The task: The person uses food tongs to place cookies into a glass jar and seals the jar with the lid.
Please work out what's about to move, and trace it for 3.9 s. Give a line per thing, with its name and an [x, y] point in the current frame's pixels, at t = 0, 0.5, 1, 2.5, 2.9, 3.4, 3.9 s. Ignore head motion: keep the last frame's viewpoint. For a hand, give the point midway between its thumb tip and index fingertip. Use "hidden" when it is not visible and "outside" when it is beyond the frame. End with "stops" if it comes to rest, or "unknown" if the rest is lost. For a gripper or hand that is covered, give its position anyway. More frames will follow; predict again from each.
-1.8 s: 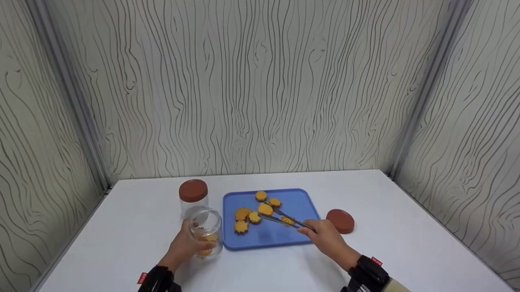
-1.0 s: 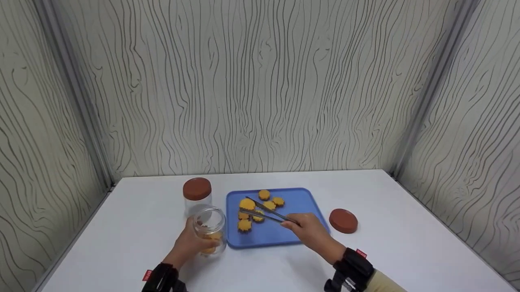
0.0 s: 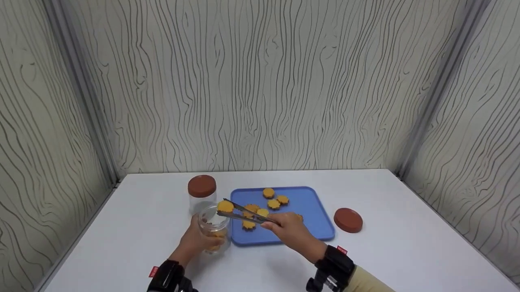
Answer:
metal tongs: [256, 218] [254, 219] [273, 223] [279, 230] [278, 231] [279, 228] [284, 227]
yellow flower-shaped cookie: [225, 207] [216, 235] hidden hidden hidden hidden hidden
yellow flower-shaped cookie: [249, 224] [249, 224] [249, 224] [249, 224] [253, 221] [255, 219] [259, 216]
right hand: [272, 234] [267, 234] [288, 237] [286, 245] [285, 244] [286, 240] [292, 240]

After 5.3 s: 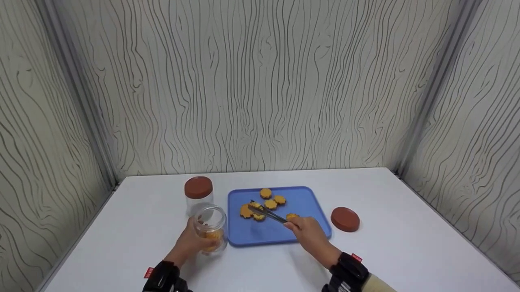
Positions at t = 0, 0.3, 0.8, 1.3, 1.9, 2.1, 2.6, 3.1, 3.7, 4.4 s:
metal tongs: [280, 220] [278, 218] [273, 218] [258, 216] [248, 218] [243, 219] [237, 220] [236, 220] [253, 219] [272, 217]
yellow flower-shaped cookie: [255, 207] [252, 205] [248, 203] [231, 201] [221, 205] [216, 207] [210, 209] [212, 235] hidden hidden
right hand: [291, 234] [290, 233] [284, 232] [270, 229] [260, 231] [256, 233] [250, 234] [249, 235] [265, 233] [282, 232]

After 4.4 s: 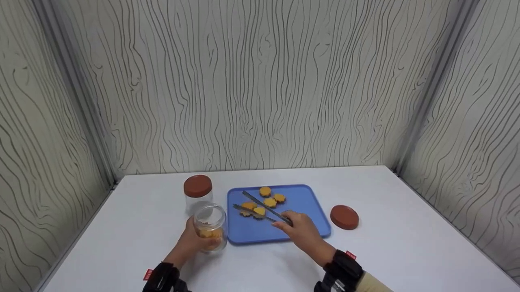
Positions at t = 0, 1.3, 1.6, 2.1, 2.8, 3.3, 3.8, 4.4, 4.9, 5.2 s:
metal tongs: [271, 215] [308, 217] [315, 221] [323, 226] [328, 231] [329, 232] stops
right hand: [281, 230] [323, 234] [329, 235] [338, 241] [341, 244] [343, 246] [345, 245] [345, 222] stops

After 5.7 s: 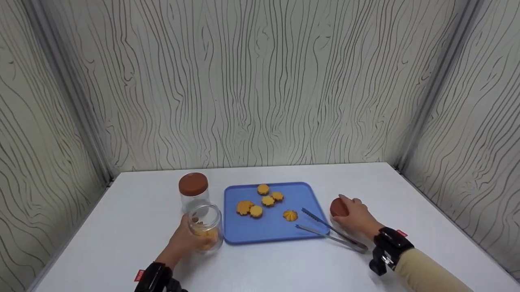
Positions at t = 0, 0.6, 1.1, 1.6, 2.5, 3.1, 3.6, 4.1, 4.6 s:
red-brown jar lid: [341, 208] [335, 206] [327, 206] [320, 208] [307, 211] [299, 213] [291, 215] [277, 215] [267, 217]
right hand: [342, 214] [335, 215] [326, 214] [320, 216] [305, 221] [299, 223] [289, 224] [276, 226] [266, 227]

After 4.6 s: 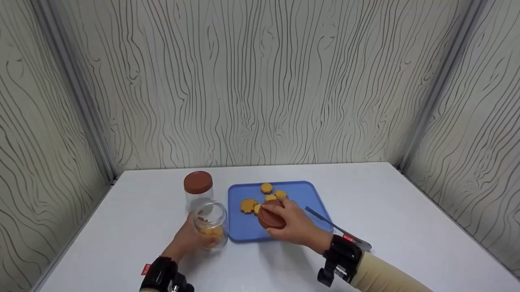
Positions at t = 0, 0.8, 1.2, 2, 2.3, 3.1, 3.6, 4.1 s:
red-brown jar lid: [272, 215] [255, 217] [245, 217] [229, 216] [225, 215] [213, 212] [208, 210] [207, 212]
right hand: [271, 225] [254, 227] [243, 228] [230, 228] [224, 226] [210, 223] [206, 221] [204, 221]

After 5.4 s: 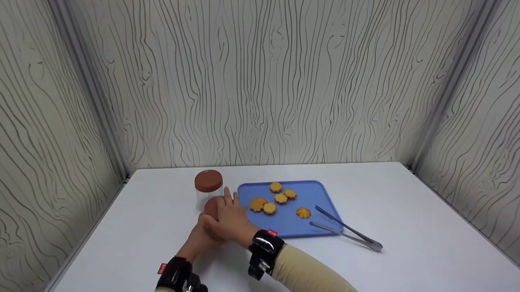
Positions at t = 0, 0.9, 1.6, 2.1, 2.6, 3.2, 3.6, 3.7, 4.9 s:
clear jar containing cookies: [215, 228] [216, 229] [179, 224] [158, 219] stops
red-brown jar lid: [217, 209] [217, 209] [175, 209] [154, 204] stops
empty jar with red-brown lid: [209, 190] [209, 190] [209, 190] [208, 191] [209, 193] [220, 210] [222, 217] stops
left hand: [225, 232] [226, 232] [184, 232] [164, 227] [157, 225] [188, 243] [213, 237] [215, 234] [230, 227]
right hand: [218, 213] [218, 217] [233, 195] [216, 191] [212, 193] [224, 209] [225, 218] [223, 219] [217, 219]

